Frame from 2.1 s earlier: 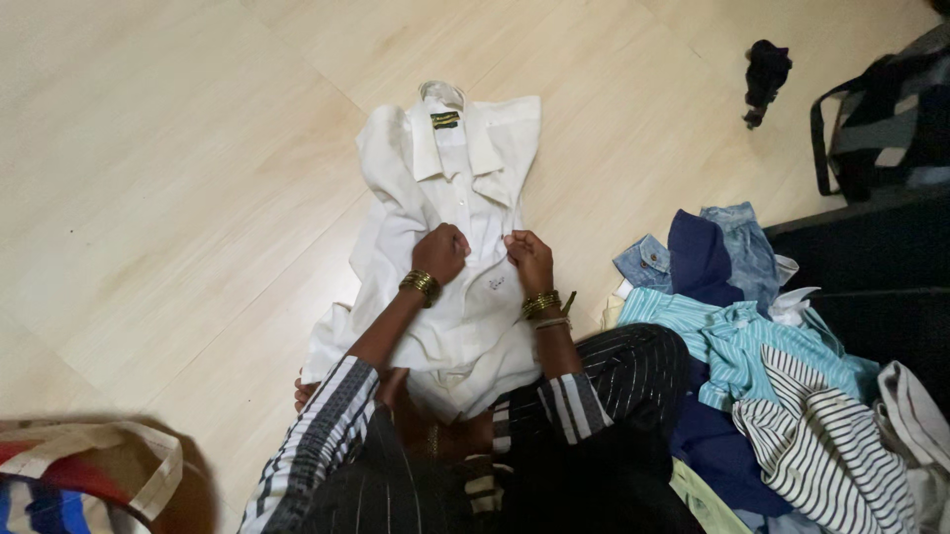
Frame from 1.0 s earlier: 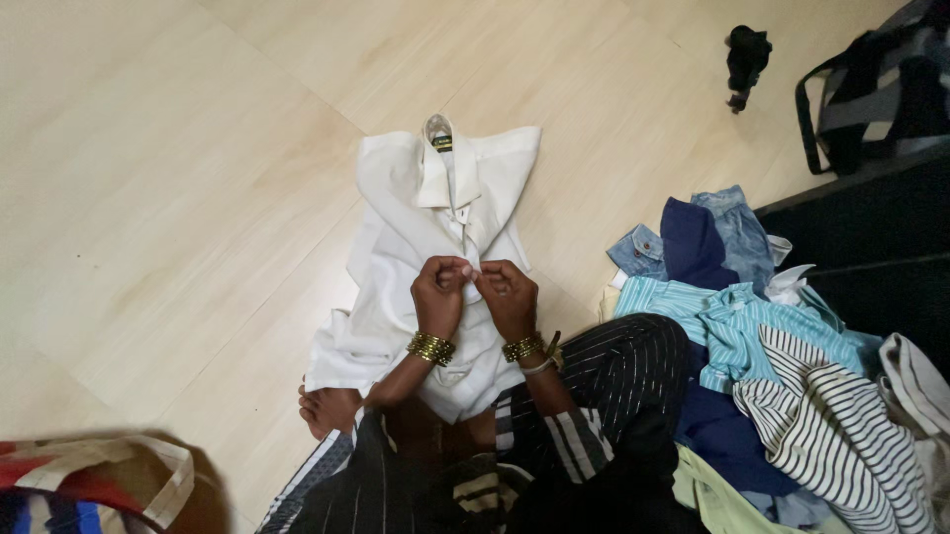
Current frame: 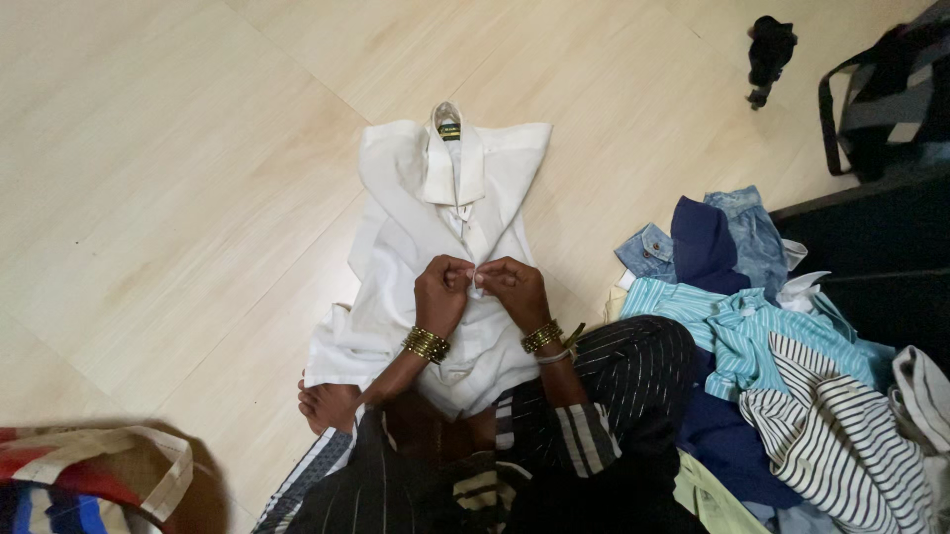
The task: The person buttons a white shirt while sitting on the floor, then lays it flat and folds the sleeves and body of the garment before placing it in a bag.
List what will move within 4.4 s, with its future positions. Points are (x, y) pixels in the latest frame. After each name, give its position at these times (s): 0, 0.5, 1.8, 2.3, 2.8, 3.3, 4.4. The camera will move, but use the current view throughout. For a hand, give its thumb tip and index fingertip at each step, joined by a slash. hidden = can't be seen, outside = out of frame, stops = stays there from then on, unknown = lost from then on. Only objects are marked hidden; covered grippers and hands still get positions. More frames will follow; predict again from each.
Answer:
left hand: (468, 268)/(466, 268) (465, 273)/(459, 275) (444, 274)/(449, 262) (439, 270)/(439, 264) (454, 256)/(450, 252) (459, 241)/(455, 241) (462, 248)/(462, 247)
right hand: (482, 275)/(480, 270) (472, 283)/(478, 278) (476, 259)/(486, 250) (478, 260)/(485, 236) (468, 254)/(482, 244) (482, 245)/(487, 238) (473, 258)/(476, 251)

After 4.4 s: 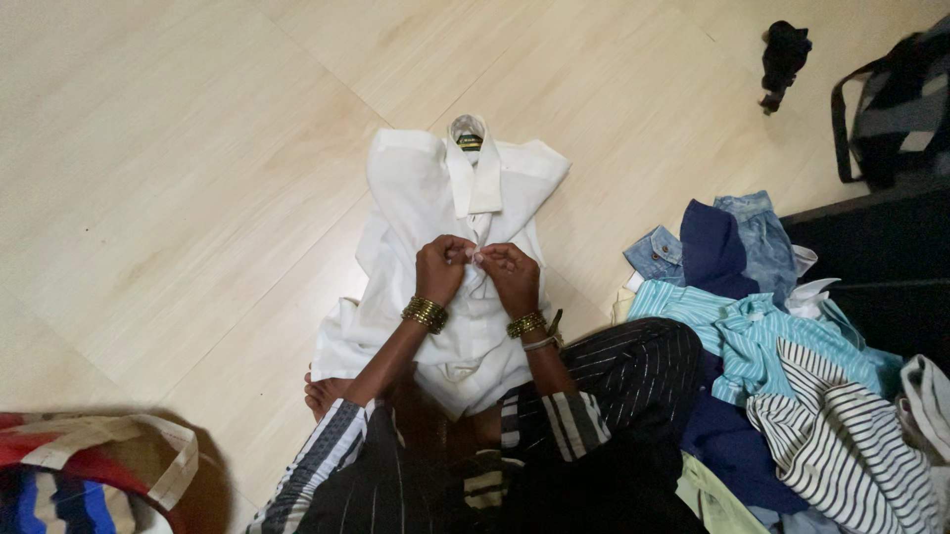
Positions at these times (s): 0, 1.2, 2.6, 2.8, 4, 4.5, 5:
left hand: (469, 248)/(468, 247) (476, 282)/(478, 280) (488, 249)/(475, 250) (494, 256)/(480, 258) (486, 260)/(474, 261) stops
right hand: (480, 258)/(482, 251) (485, 255)/(495, 248) (514, 252)/(539, 237) (506, 256)/(533, 244) (507, 262)/(526, 248) (495, 268)/(516, 259) (493, 265)/(517, 260)

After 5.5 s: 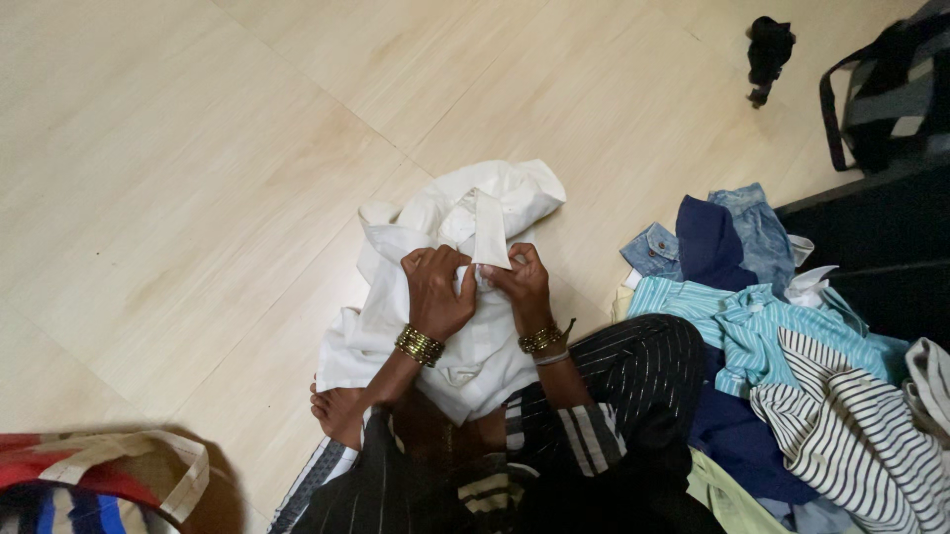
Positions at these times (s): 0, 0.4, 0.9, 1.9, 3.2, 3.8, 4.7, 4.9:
white long-sleeved shirt: (448, 291) (449, 290) (449, 290) (448, 290) (420, 71) (436, 127) (446, 121) (448, 124)
left hand: (472, 268)/(467, 268) (470, 265)/(463, 265) (480, 270)/(472, 276) (478, 274)/(463, 277) (226, 20)/(229, 33) (267, 202)/(257, 176) (365, 266)/(366, 240) (369, 249)/(374, 241)
right hand: (488, 269)/(508, 253) (479, 269)/(508, 243) (481, 271)/(508, 253) (482, 275)/(505, 253) (565, 73)/(582, 48) (560, 253)/(557, 235) (560, 151)/(575, 124) (567, 157)/(572, 149)

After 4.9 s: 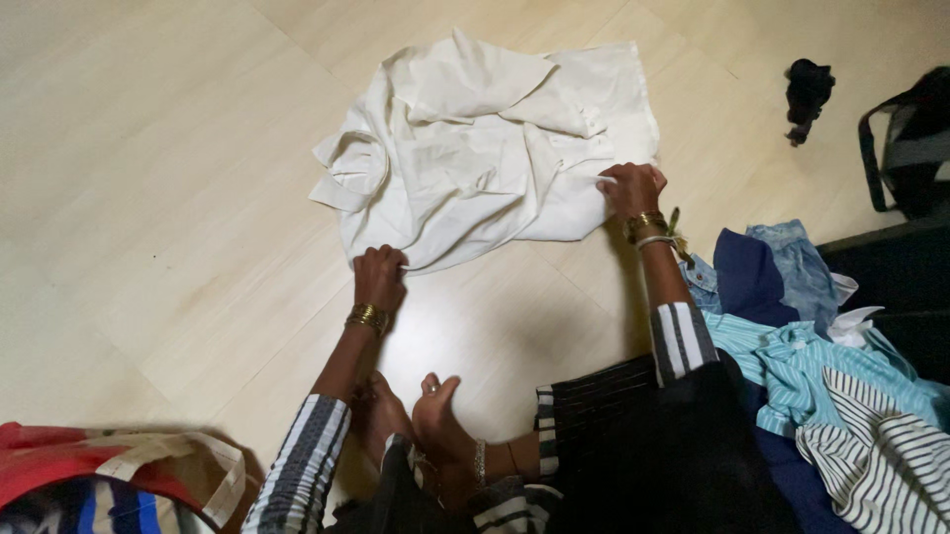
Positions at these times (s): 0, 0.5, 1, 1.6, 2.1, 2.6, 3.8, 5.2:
white long-sleeved shirt: (487, 151) (491, 210) (500, 198) (405, 234) (411, 246) (400, 215) (432, 178) (467, 206)
left hand: (401, 269)/(407, 261) (316, 351)/(328, 335) (377, 260)/(367, 222) (204, 244)/(176, 235) (327, 225)/(299, 189) (336, 217)/(303, 183) (361, 249)/(336, 214) (330, 377)/(340, 357)
right hand: (601, 187)/(605, 179) (675, 272)/(668, 269) (524, 221)/(489, 196) (546, 379)/(532, 356) (514, 166)/(530, 157) (431, 136)/(440, 93) (532, 202)/(554, 165) (656, 274)/(676, 250)

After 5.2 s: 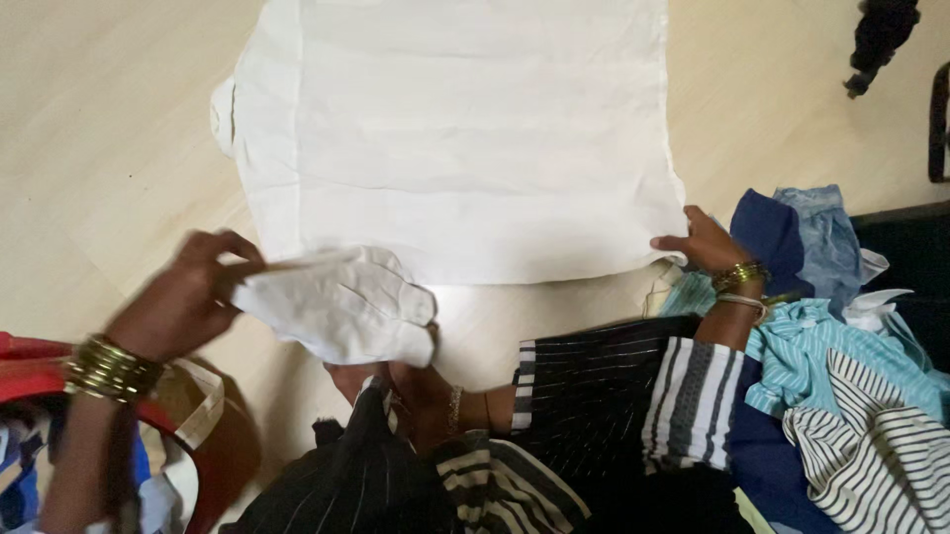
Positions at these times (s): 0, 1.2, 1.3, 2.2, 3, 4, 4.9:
white long-sleeved shirt: (453, 148) (444, 84) (437, 90) (421, 129) (420, 145) (374, 148) (395, 147)
left hand: (299, 316)/(311, 296) (278, 168)/(244, 155) (274, 197)/(249, 189) (265, 166)/(256, 169) (383, 229)/(348, 185) (352, 223)/(314, 184) (306, 225)/(303, 244)
right hand: (654, 241)/(681, 216) (665, 155)/(674, 164) (666, 163)/(673, 172) (617, 145)/(628, 132) (502, 205)/(527, 164) (454, 90)/(443, 77) (665, 208)/(626, 199)

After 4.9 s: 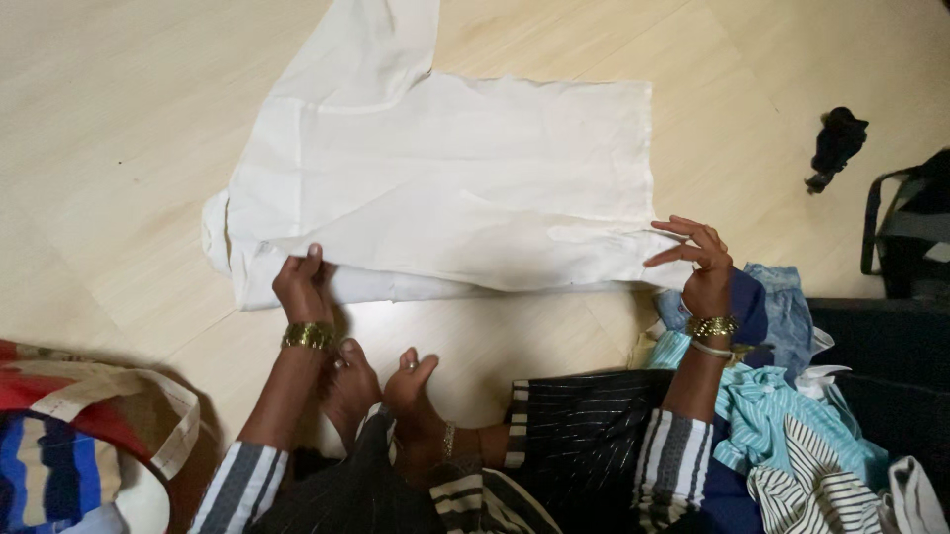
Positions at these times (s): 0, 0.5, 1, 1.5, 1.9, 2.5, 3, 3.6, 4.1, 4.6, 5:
left hand: (319, 247)/(315, 267) (302, 261)/(297, 255) (444, 262)/(429, 214) (440, 263)/(418, 216) (438, 266)/(417, 219) (435, 265)/(414, 219) (464, 359)/(483, 349) (379, 374)/(371, 369) (411, 377)/(406, 371) (416, 376)/(412, 369) (417, 375)/(414, 367)
right hand: (683, 269)/(649, 257) (665, 245)/(651, 226) (474, 276)/(491, 228) (578, 227)/(606, 205) (663, 240)/(677, 227) (502, 267)/(522, 226) (547, 259)/(575, 222) (545, 262)/(577, 228) (540, 259)/(573, 226) stops

